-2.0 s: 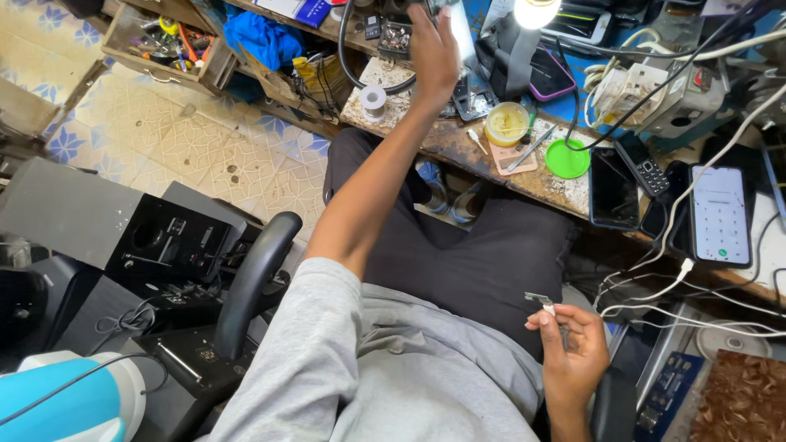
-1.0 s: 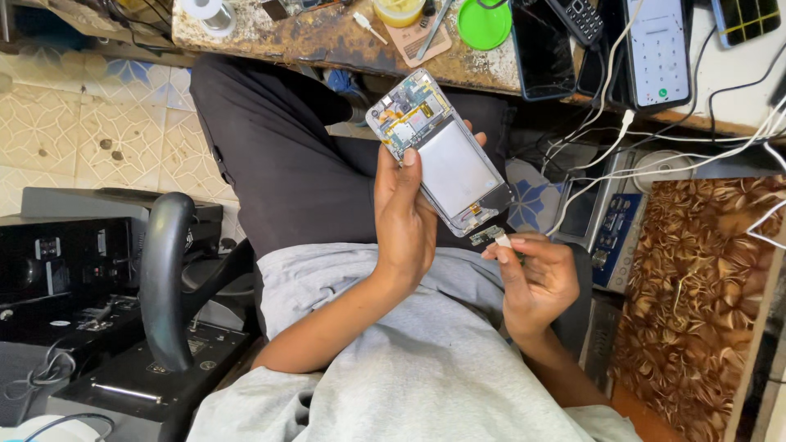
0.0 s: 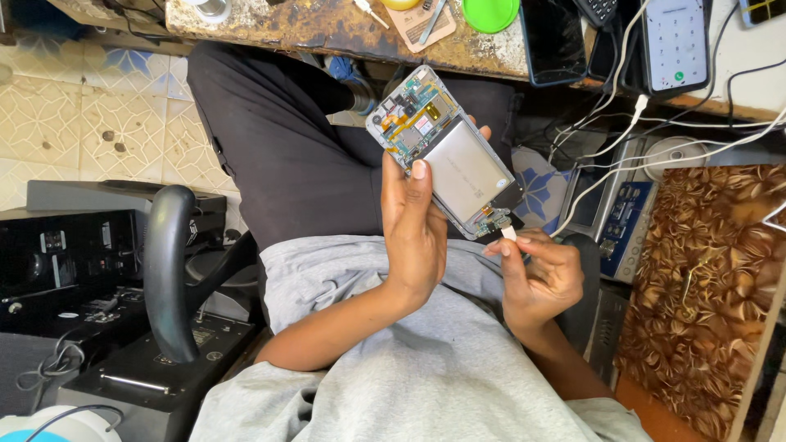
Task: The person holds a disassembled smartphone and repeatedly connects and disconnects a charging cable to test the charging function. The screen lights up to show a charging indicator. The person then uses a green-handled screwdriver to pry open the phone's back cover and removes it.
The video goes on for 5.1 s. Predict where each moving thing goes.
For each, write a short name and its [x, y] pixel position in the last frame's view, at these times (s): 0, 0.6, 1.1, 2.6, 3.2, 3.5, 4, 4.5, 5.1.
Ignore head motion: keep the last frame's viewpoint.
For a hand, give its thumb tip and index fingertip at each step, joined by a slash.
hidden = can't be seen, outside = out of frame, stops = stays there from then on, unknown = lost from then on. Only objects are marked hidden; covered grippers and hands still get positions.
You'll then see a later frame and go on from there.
disassembled smartphone: [445, 152] [443, 154] [443, 152] [439, 151] [441, 152] [451, 155] [462, 150] stops
white charging cable: [510, 235] [506, 232] [514, 232] [500, 232] [497, 233] [504, 248] [505, 251] stops
left hand: [425, 155]/[416, 109] [424, 157]/[421, 117] [423, 154]/[424, 118] [429, 159]/[419, 122] [446, 163]/[429, 123] [467, 182]/[458, 140] [489, 241]/[485, 163] [486, 230]/[483, 166] [482, 225]/[479, 165]

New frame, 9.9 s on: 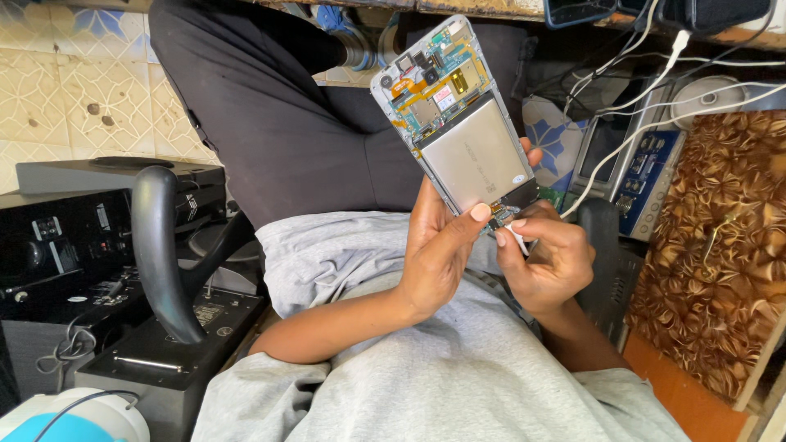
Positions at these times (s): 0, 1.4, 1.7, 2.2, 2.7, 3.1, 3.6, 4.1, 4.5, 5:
disassembled smartphone: [456, 119] [510, 158] [512, 179] [529, 182] [529, 175] [527, 172] [524, 172] stops
white charging cable: [517, 238] [558, 183] [565, 187] [578, 227] [573, 220] [574, 213] [572, 213] [576, 212] [574, 213] [570, 208]
small charging port circuit board: [505, 217] [568, 224] [571, 239] [577, 220] [572, 209] [575, 202] [574, 201] [577, 200] [575, 201] [571, 196]
left hand: [487, 210]/[485, 141] [487, 204]/[502, 126] [516, 220]/[512, 137] [535, 245]/[512, 140] [542, 249]/[490, 128] [549, 246]/[486, 125] [545, 245]/[481, 124] [545, 241]/[491, 126] stops
right hand: [502, 231]/[523, 226] [537, 212]/[549, 203] [535, 218]/[535, 208] [551, 211]/[550, 205] [549, 208]/[548, 204] [545, 204]/[546, 195] [540, 207]/[543, 198] [549, 203]/[546, 197] [541, 200]/[543, 195] [538, 199]/[538, 196]

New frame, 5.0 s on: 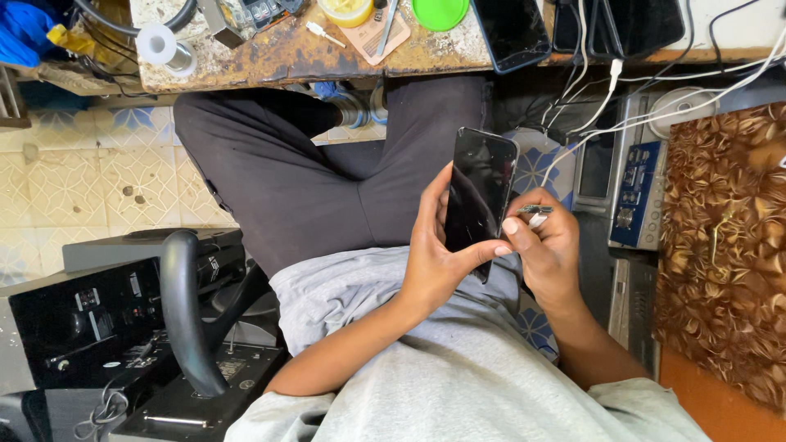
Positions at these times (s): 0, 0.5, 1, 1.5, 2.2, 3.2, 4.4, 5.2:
disassembled smartphone: [480, 196] [479, 195] [474, 195] [473, 195] [474, 194] [480, 200] [474, 198] [368, 184]
white charging cable: [537, 221] [536, 217] [535, 214] [535, 216] [531, 213] [536, 217] [535, 211] [449, 259]
small charging port circuit board: [536, 210] [535, 206] [534, 203] [535, 203] [529, 202] [531, 207] [531, 200] [431, 257]
left hand: [507, 248]/[448, 161] [507, 245]/[446, 161] [504, 242]/[440, 159] [505, 243]/[438, 160] [504, 241]/[444, 162] [509, 249]/[449, 165] [504, 243]/[443, 162] [357, 216]/[391, 138]
right hand: [506, 217]/[508, 214] [508, 215]/[509, 213] [504, 213]/[510, 210] [504, 214]/[510, 213] [501, 210]/[504, 211] [507, 211]/[506, 215] [508, 209]/[508, 205] [447, 267]/[458, 255]

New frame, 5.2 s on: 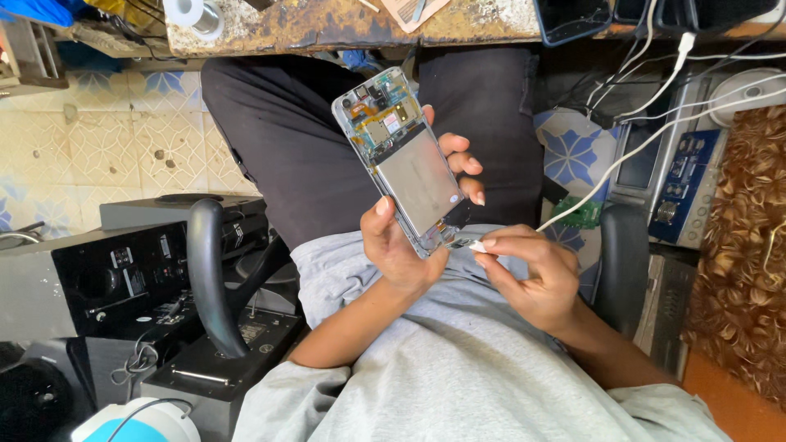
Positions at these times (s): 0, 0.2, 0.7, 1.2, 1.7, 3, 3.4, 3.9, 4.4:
disassembled smartphone: [400, 162] [393, 163] [390, 174] [388, 183] [388, 187] [389, 190] [390, 190] [390, 190] [408, 186]
small charging port circuit board: [461, 243] [457, 242] [458, 244] [460, 246] [461, 247] [462, 250] [462, 250] [464, 248] [478, 245]
left hand: [388, 197]/[429, 112] [388, 204]/[418, 111] [374, 208]/[403, 118] [396, 227]/[397, 129] [405, 231]/[393, 133] [411, 232]/[393, 135] [412, 233]/[396, 137] [415, 230]/[395, 138] [424, 214]/[407, 132]
right hand: [477, 255]/[491, 243] [477, 258]/[492, 243] [477, 258]/[496, 249] [480, 259]/[499, 251] [483, 259]/[499, 251] [484, 259]/[500, 249] [484, 259]/[500, 249] [484, 259]/[500, 249] [487, 253]/[511, 247]

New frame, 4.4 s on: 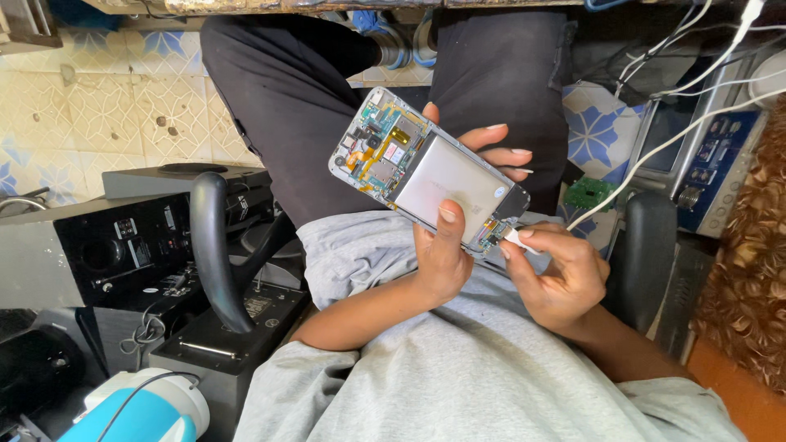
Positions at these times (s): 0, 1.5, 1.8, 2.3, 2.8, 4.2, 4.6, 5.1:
disassembled smartphone: [429, 171] [443, 159] [441, 160] [448, 146] [437, 139] [446, 132] stops
white charging cable: [516, 238] [527, 230] [526, 227] [523, 223] [515, 214] [515, 213] [527, 214] [526, 214]
small charging port circuit board: [496, 233] [507, 227] [510, 220] [512, 216] [504, 205] stops
left hand: [447, 205]/[428, 108] [499, 206]/[484, 113] [504, 212]/[497, 116] [524, 223]/[506, 111] [513, 208]/[507, 120] [512, 218]/[516, 125] [511, 212]/[517, 129] [512, 206]/[518, 133]
right hand: [506, 242]/[532, 237] [518, 234]/[541, 233] [515, 230]/[537, 227] [517, 225]/[534, 225] [510, 224]/[524, 214] [518, 217]/[523, 212] [541, 217]/[514, 214] [532, 219]/[507, 205]

